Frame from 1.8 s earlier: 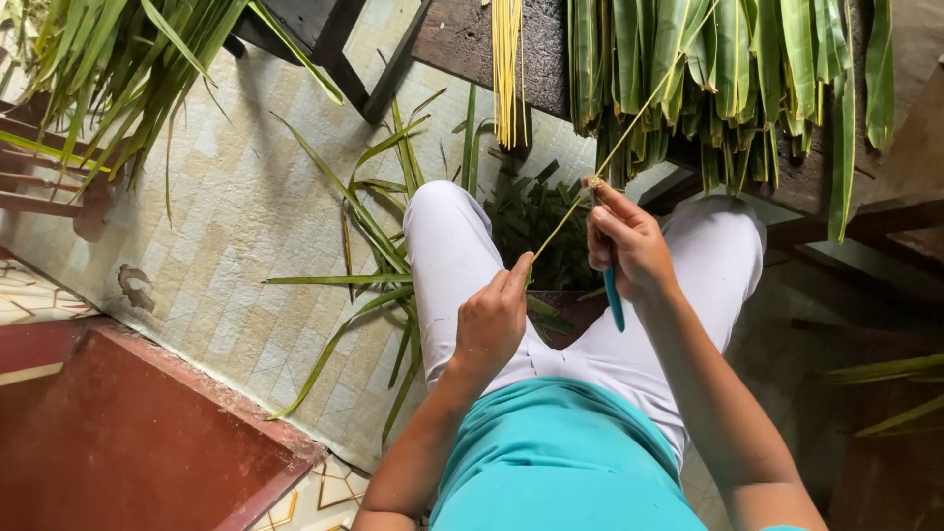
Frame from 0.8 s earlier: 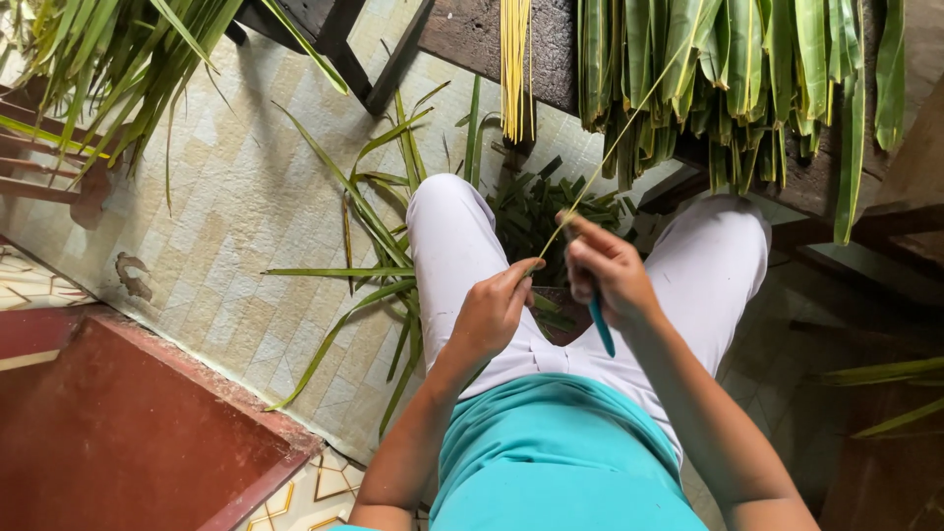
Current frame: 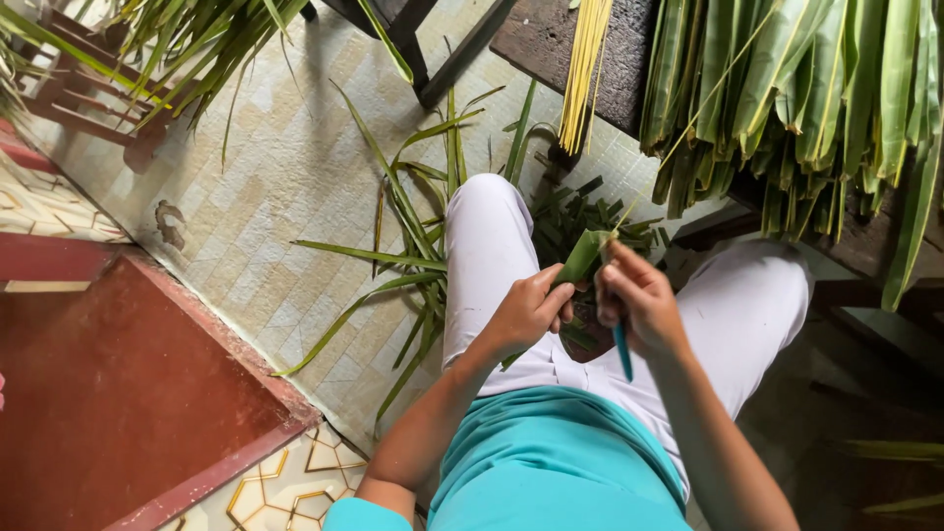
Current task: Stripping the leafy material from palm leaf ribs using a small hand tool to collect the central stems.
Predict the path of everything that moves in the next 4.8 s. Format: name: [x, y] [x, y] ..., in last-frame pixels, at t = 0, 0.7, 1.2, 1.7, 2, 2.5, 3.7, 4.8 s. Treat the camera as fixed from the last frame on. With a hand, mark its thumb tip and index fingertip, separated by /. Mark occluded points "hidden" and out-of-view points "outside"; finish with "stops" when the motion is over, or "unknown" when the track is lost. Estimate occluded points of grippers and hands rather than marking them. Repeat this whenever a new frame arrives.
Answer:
small knife with teal handle: [618, 327] [638, 315] [606, 335] [610, 339] [609, 340] [611, 335] [617, 342] [640, 321]
palm leaf rib with green leaf remnant: [642, 195] [643, 187] [641, 199] [650, 202] [658, 209] [665, 212] [660, 209] [656, 206]
left hand: [567, 286]/[575, 296] [570, 284]/[586, 256] [584, 271]/[589, 244] [581, 273]/[590, 244] [580, 271]/[591, 243] [579, 271]/[591, 249] [587, 274]/[596, 266] [589, 282]/[593, 277]
right hand: [610, 269]/[609, 235] [631, 256]/[631, 214] [584, 291]/[598, 237] [597, 286]/[601, 243] [591, 295]/[598, 245] [595, 286]/[603, 239] [602, 288]/[597, 257] [639, 254]/[636, 220]

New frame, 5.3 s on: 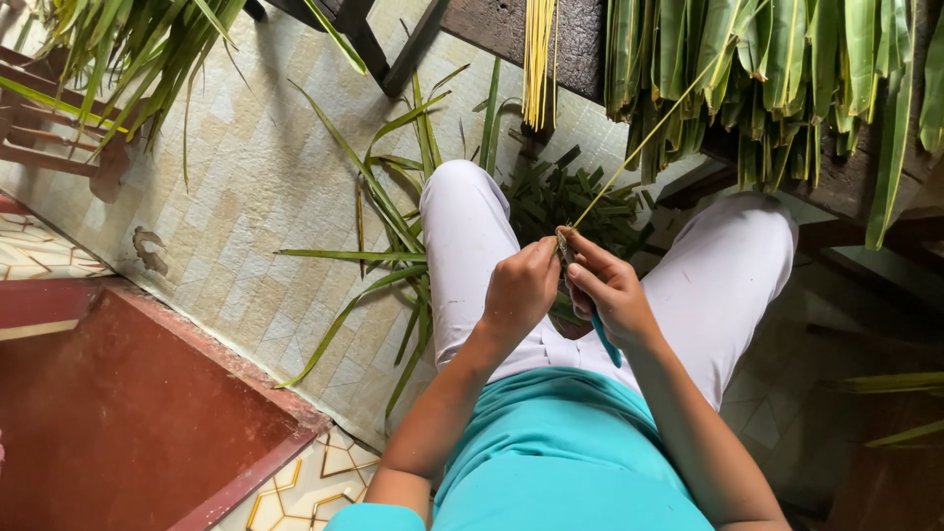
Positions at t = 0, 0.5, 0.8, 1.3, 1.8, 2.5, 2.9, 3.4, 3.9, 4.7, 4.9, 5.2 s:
small knife with teal handle: [593, 313] [624, 287] [601, 310] [594, 312] [600, 312] [596, 320] [618, 305] [628, 297] [623, 298] [615, 314] [602, 321] [639, 285]
palm leaf rib with green leaf remnant: [612, 180] [620, 174] [602, 177] [609, 173] [610, 174] [613, 179] [630, 177] [629, 175] [628, 177] [631, 182] [630, 186] [647, 183]
left hand: [554, 253]/[558, 240] [557, 260]/[562, 253] [550, 252]/[565, 261] [549, 256]/[553, 246] [556, 258]/[557, 255] [559, 260]/[567, 263] [559, 263]/[561, 255] [558, 269]/[560, 257] [559, 271]/[567, 275] [556, 276]/[565, 275] [556, 273]/[568, 272] [553, 293]/[569, 290]
right hand: [572, 266]/[567, 227] [610, 227]/[605, 189] [580, 263]/[570, 230] [571, 265]/[566, 229] [579, 264]/[573, 227] [578, 275]/[571, 239] [602, 250]/[598, 211] [614, 232]/[611, 194] [614, 239]/[608, 201] [600, 257]/[595, 217] [590, 270]/[583, 237] [639, 225]/[633, 190]

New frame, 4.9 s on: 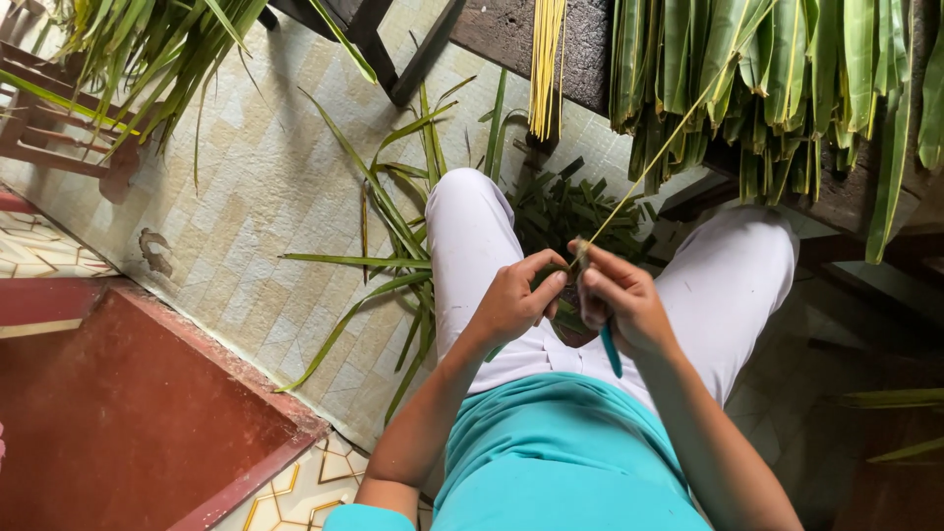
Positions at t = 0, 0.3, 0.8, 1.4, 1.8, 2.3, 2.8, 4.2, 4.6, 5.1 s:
small knife with teal handle: [603, 324] [640, 289] [602, 320] [608, 316] [618, 309] [595, 328] [595, 321] [594, 316] [599, 312] [596, 303]
palm leaf rib with green leaf remnant: [631, 190] [648, 188] [624, 184] [624, 182] [621, 183] [639, 186] [634, 185] [630, 175] [610, 169] [607, 171]
left hand: [557, 276]/[569, 276] [555, 296]/[570, 294] [556, 268]/[570, 271] [559, 264]/[569, 274] [560, 273]/[568, 272] [559, 259]/[567, 235] [558, 259]/[564, 250] [558, 250]/[566, 228] [560, 247]/[564, 239] [556, 241]/[560, 233]
right hand: [592, 274]/[584, 241] [640, 229]/[635, 195] [586, 276]/[581, 243] [591, 267]/[582, 233] [604, 248]/[596, 214] [574, 276]/[574, 227] [578, 266]/[575, 231] [580, 259]/[576, 224] stops

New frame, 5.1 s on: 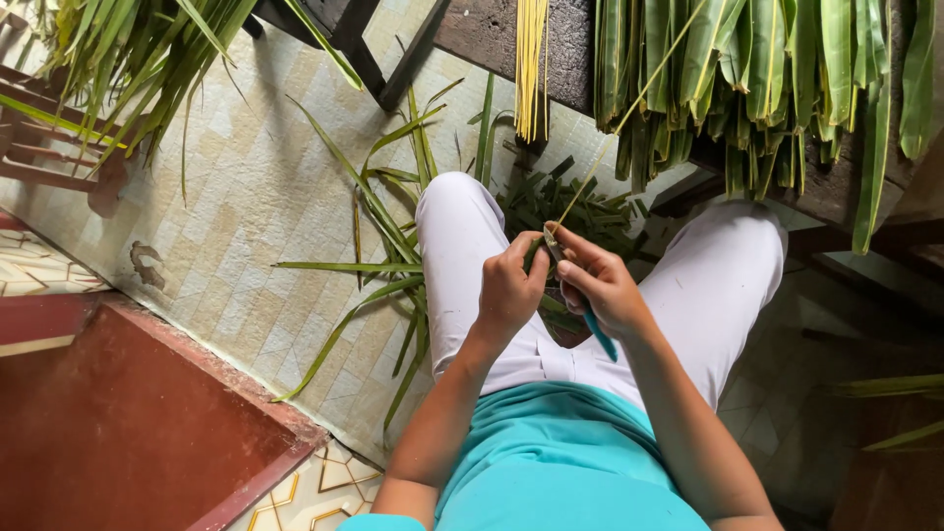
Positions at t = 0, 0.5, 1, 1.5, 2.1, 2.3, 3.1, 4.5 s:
small knife with teal handle: [584, 307] [596, 308] [604, 309] [617, 294] [619, 292] [604, 313] [596, 323] [629, 290]
palm leaf rib with green leaf remnant: [590, 177] [595, 182] [610, 180] [617, 180] [621, 182] [615, 184] [614, 181] [630, 179]
left hand: [542, 247]/[546, 239] [544, 259]/[553, 254] [545, 265]/[552, 263] [553, 269]/[564, 279] [552, 271]/[560, 258] [550, 264]/[557, 254] [552, 265]/[563, 273] [553, 279]/[554, 277]
right hand: [562, 264]/[558, 224] [573, 257]/[568, 223] [586, 253]/[578, 218] [605, 235]/[597, 199] [606, 228]/[599, 193] [583, 255]/[577, 214] [578, 278]/[572, 244] [622, 223]/[619, 186]

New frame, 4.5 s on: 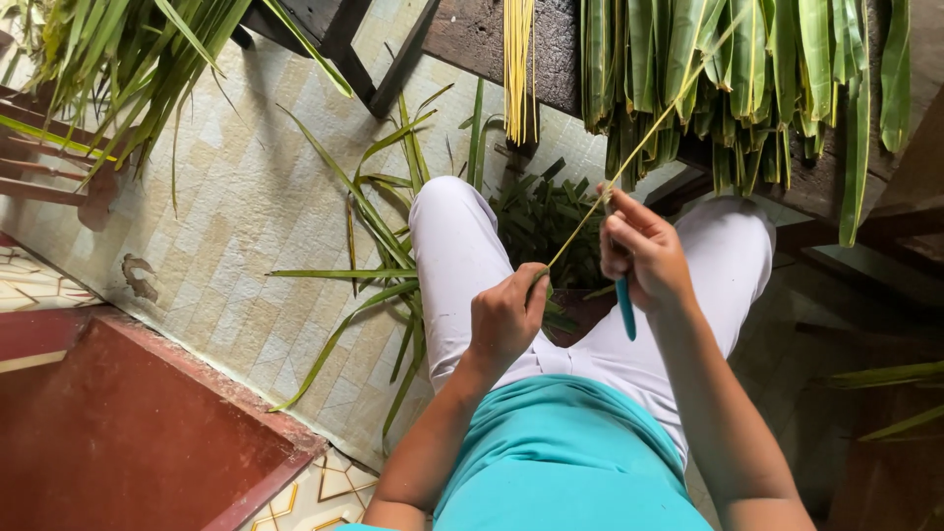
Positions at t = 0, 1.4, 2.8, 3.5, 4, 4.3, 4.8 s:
small knife with teal handle: [621, 286] [584, 320] [614, 284] [589, 317] [616, 295] [619, 301] [607, 306]
palm leaf rib with green leaf remnant: [618, 176] [598, 183] [582, 211] [494, 247] [556, 237] [567, 243] [563, 252]
left hand: [544, 277]/[546, 275] [535, 261]/[535, 250] [562, 298]/[563, 290] [548, 226]/[537, 232] [549, 259]/[550, 243] [563, 252]/[568, 250] [554, 266]/[562, 264]
right hand: [611, 219]/[607, 183] [563, 270]/[559, 234] [597, 228]/[592, 190] [576, 272]/[574, 233] [604, 246]/[595, 225] [605, 242]/[602, 231] [584, 259]/[579, 236]

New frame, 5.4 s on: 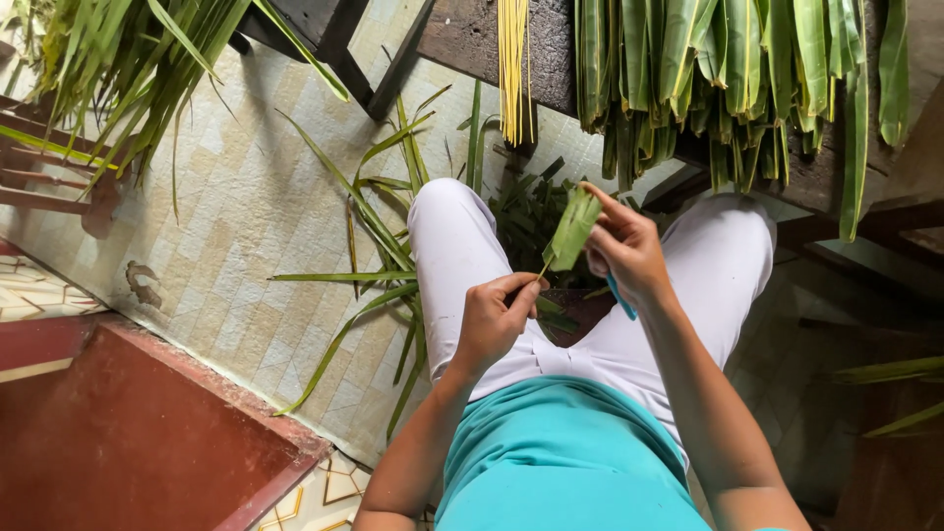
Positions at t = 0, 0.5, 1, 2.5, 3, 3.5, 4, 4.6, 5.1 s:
small knife with teal handle: [609, 277] [592, 292] [597, 283] [627, 264] [578, 314] [612, 274] [595, 315] [619, 278] [605, 302]
palm leaf rib with green leaf remnant: [543, 271] [545, 234] [547, 233] [550, 256] [555, 228] [549, 254] [554, 241] [549, 254] [556, 243]
left hand: [535, 289]/[543, 285] [535, 256]/[543, 253] [536, 260]/[545, 257] [532, 290]/[538, 287] [535, 257]/[540, 251] [531, 284]/[538, 281] [536, 270]/[544, 271] [532, 284]/[544, 286] [540, 269]/[551, 274]
right hand: [583, 223]/[585, 180] [568, 248]/[566, 208] [574, 233]/[569, 198] [605, 221]/[610, 175] [554, 273]/[546, 232] [602, 206]/[596, 169] [574, 262]/[564, 225] [607, 212]/[603, 171] [585, 249]/[579, 211]

